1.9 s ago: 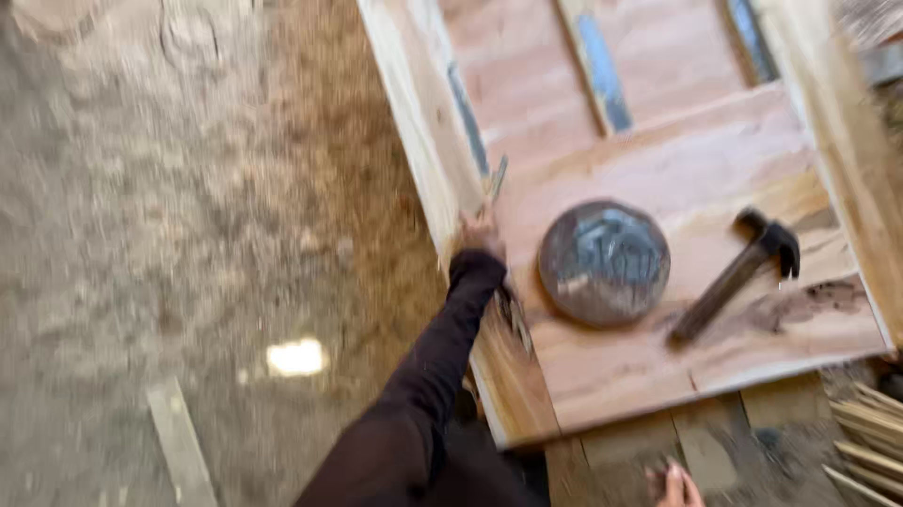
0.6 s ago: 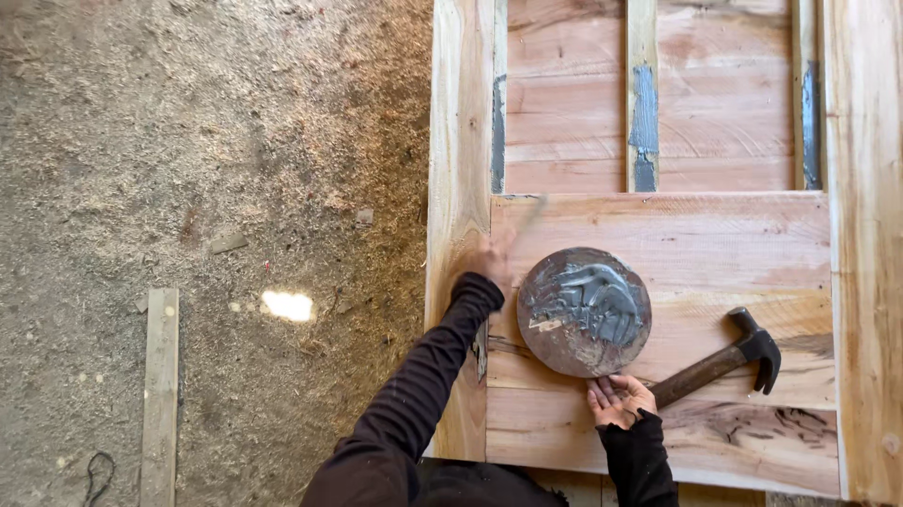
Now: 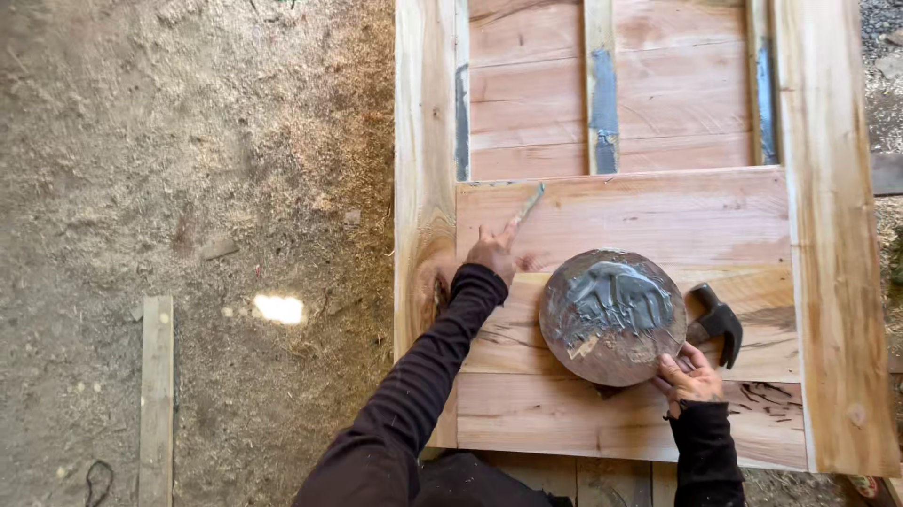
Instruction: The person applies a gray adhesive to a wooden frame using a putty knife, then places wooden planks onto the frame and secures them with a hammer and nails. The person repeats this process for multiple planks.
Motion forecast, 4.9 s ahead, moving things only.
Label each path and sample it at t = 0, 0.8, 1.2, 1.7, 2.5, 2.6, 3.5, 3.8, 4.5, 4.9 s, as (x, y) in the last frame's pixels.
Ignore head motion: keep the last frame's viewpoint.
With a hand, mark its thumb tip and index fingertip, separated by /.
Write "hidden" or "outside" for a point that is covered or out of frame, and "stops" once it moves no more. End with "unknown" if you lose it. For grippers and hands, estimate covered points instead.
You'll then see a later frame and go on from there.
thin wooden spreader stick: (514, 223) (516, 224) (449, 222) (404, 190) (507, 187) (513, 182) (484, 153) (478, 151) (450, 210) (456, 233)
round palette with gray adhesive: (612, 317) (612, 322) (614, 320) (615, 320) (616, 328) (616, 328) (618, 328) (618, 327) (594, 311) (584, 302)
left hand: (510, 235)/(513, 207) (517, 245)/(509, 226) (447, 232)/(444, 214) (402, 196)/(407, 189) (505, 188)/(512, 179) (513, 184)/(519, 174) (490, 160)/(504, 162) (483, 162)/(498, 165) (452, 220)/(451, 204) (451, 248)/(460, 224)
right hand: (666, 359)/(672, 342) (664, 356)/(663, 339) (667, 359)/(666, 344) (679, 372)/(675, 357) (681, 386)/(679, 371) (680, 386)/(679, 371) (684, 387)/(682, 372) (686, 385)/(684, 370) (657, 368)/(655, 358) (653, 350)/(654, 348)

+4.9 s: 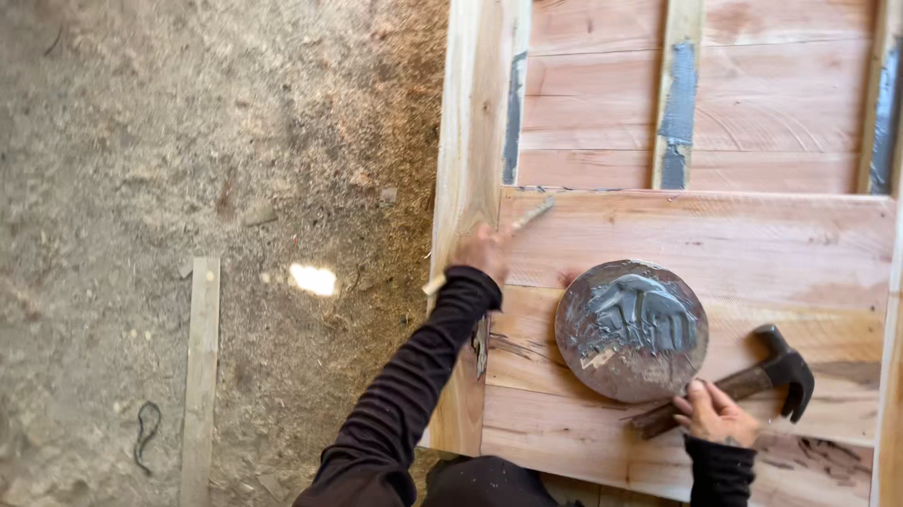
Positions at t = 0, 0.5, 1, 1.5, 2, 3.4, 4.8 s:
thin wooden spreader stick: (497, 237) (465, 175) (442, 206) (546, 351) (712, 225) (756, 184) (692, 217)
left hand: (491, 252)/(502, 227) (478, 176)/(476, 172) (474, 205)/(481, 202) (547, 356)/(557, 342) (706, 235)/(733, 220) (776, 191)/(785, 196) (689, 228)/(709, 220)
right hand: (699, 382)/(699, 378) (894, 461)/outside outside outside outside outside outside

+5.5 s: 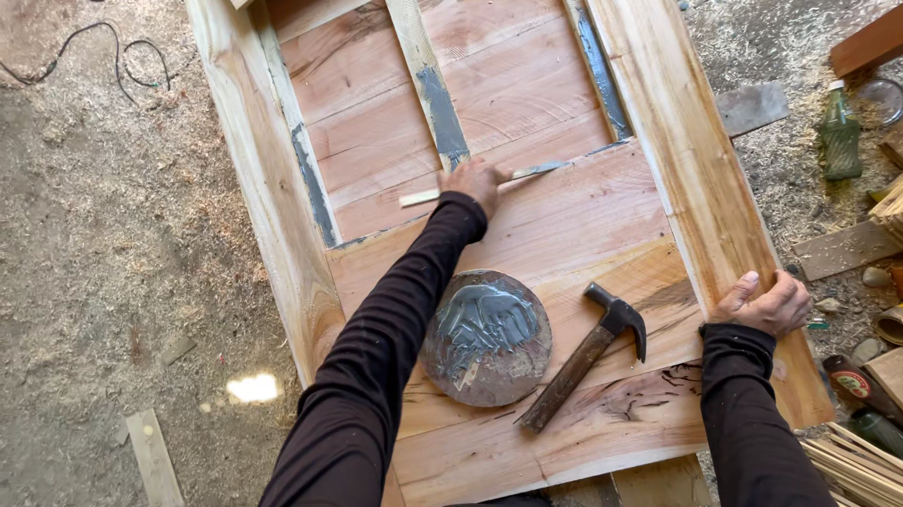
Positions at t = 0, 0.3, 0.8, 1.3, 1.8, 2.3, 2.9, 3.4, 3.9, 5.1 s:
thin wooden spreader stick: (480, 183) (480, 205) (483, 233) (466, 220) (442, 243) (424, 320) (454, 329) (438, 231) (428, 234) (361, 233)
left hand: (502, 179)/(510, 174) (491, 200)/(493, 195) (484, 225)/(495, 205) (463, 235)/(476, 206) (446, 246)/(460, 221) (426, 325)/(442, 301) (470, 331)/(486, 324) (443, 236)/(455, 207) (439, 236)/(449, 214) (378, 226)/(396, 217)
right hand: (753, 277)/(774, 276) (753, 282)/(772, 276) (752, 275)/(772, 277) (755, 277)/(775, 274) (759, 276)/(778, 274) (760, 283)/(778, 278) (754, 277)/(773, 273) (759, 278)/(780, 272) (763, 281)/(782, 273) (774, 280)/(792, 271)

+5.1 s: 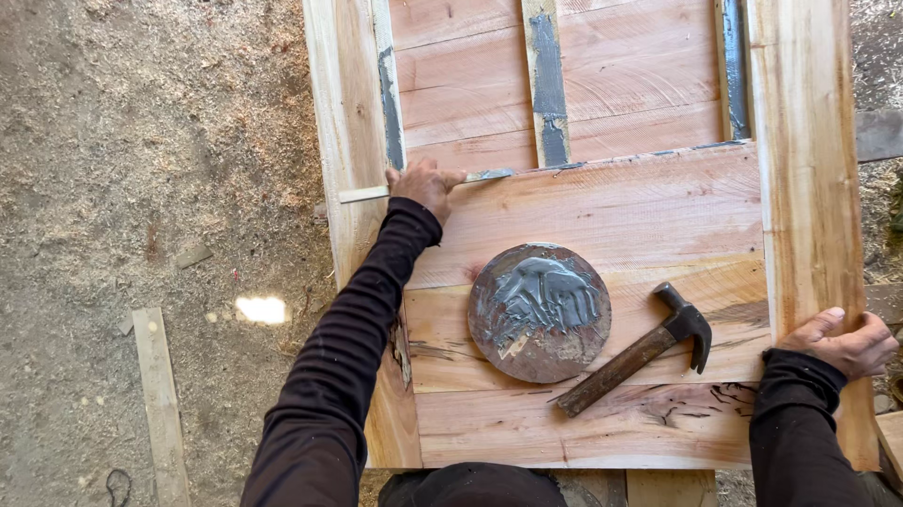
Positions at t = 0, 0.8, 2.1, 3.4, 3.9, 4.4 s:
thin wooden spreader stick: (426, 184) (449, 205) (473, 161) (493, 167) (543, 179) (534, 182)
left hand: (446, 181)/(464, 176) (473, 204)/(477, 204) (482, 160)/(500, 160) (512, 163)/(525, 164) (546, 184)/(573, 170) (539, 186)/(565, 172)
right hand: (835, 325)/(858, 320) (831, 326)/(853, 320) (819, 327)/(844, 326) (816, 328)/(843, 327) stops

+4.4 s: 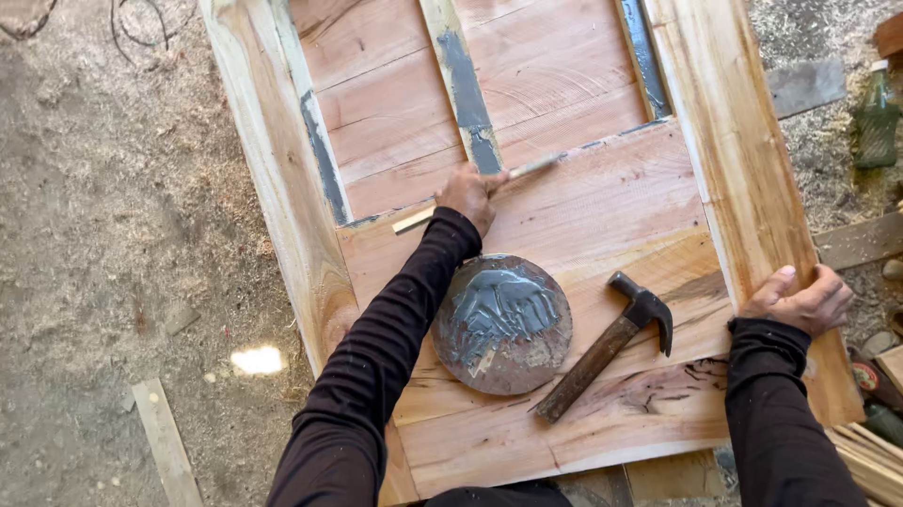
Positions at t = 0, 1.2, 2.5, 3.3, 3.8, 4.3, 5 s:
thin wooden spreader stick: (480, 189) (548, 195) (456, 214) (425, 201) (410, 169) (280, 266) (304, 228)
left hand: (485, 191)/(508, 173) (556, 202)/(562, 176) (461, 225)/(482, 194) (447, 200)/(459, 188) (438, 163)/(456, 152) (299, 254)/(311, 240) (330, 229)/(354, 216)
right hand: (786, 285)/(809, 280) (788, 274)/(813, 272) (800, 274)/(833, 261) (786, 286)/(810, 278) unknown

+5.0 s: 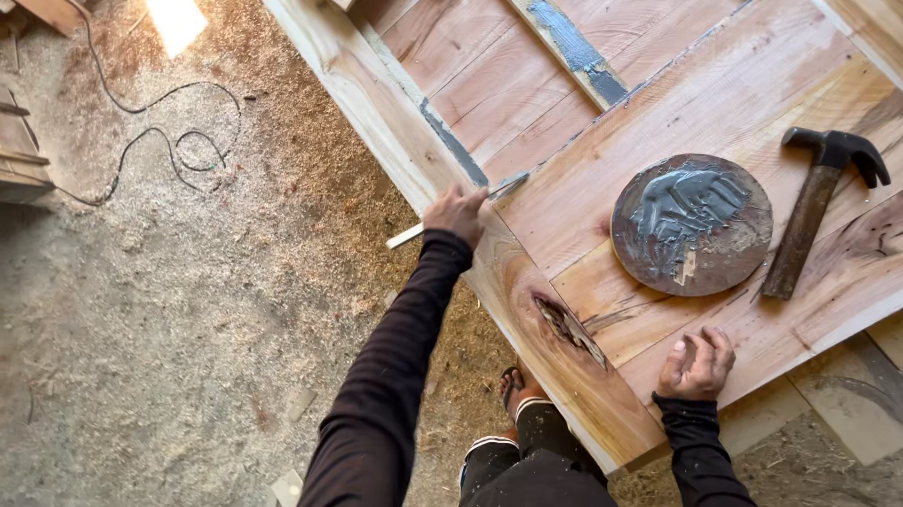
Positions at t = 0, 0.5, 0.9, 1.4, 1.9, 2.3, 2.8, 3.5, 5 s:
thin wooden spreader stick: (459, 210) (503, 175) (587, 114) (576, 259) stops
pinkish wooden plank: hidden outside outside outside outside outside outside outside (595, 84)
left hand: (470, 214)/(486, 195) (515, 182)/(534, 170) (602, 135)/(614, 119) (567, 225)/(572, 202) outside outside outside outside (521, 118)/(515, 109)
right hand: (679, 345)/(688, 336) (663, 356)/(680, 348) (676, 361)/(685, 357) (711, 364)/(714, 364) (566, 262)/(581, 261) (481, 242)/(502, 243) (466, 243)/(483, 248) (481, 233)/(498, 238) (521, 220)/(549, 212)

